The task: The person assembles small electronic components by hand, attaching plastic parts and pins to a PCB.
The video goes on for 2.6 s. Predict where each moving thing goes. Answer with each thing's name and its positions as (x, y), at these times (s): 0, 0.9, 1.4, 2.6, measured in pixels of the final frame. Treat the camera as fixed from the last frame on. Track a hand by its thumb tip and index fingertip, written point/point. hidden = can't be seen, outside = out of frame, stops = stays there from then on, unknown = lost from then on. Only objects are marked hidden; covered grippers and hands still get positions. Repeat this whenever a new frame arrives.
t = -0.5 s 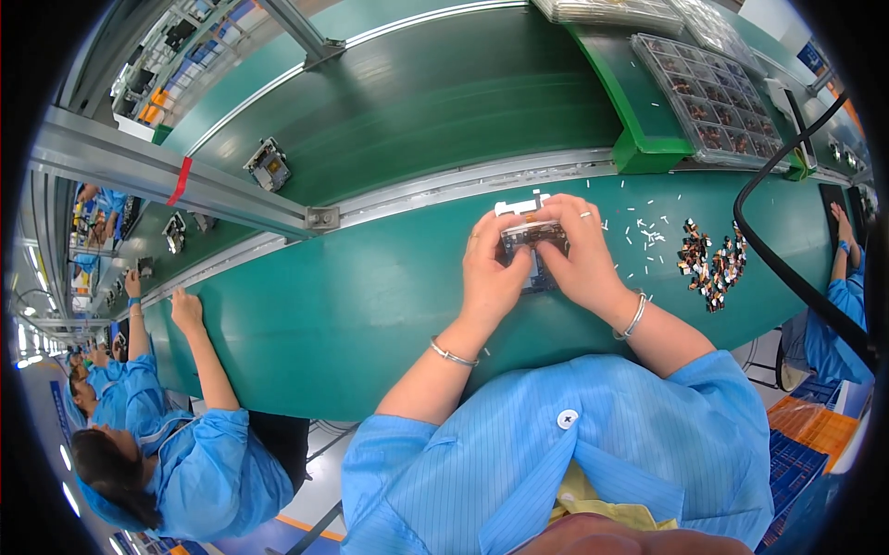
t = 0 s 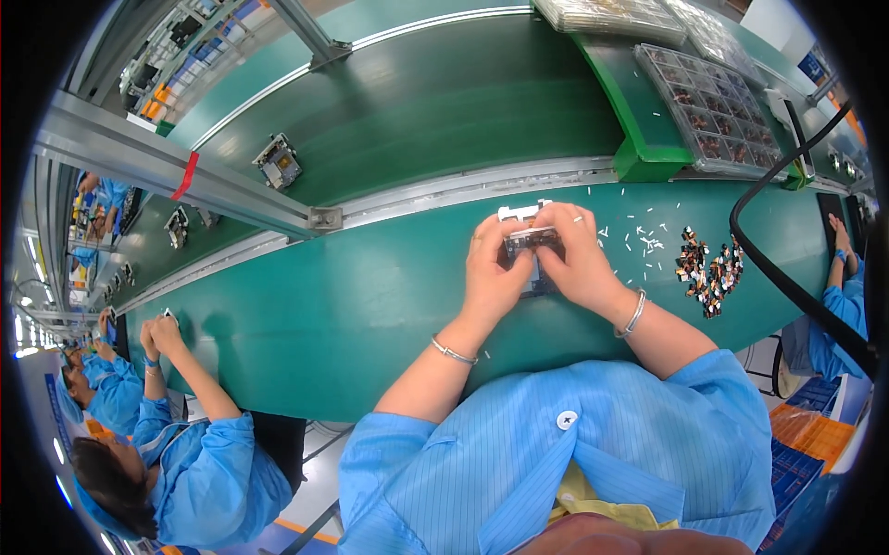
right hand: (547, 251)/(541, 225) (555, 245)/(558, 233) (549, 249)/(549, 239) (549, 246)/(550, 236)

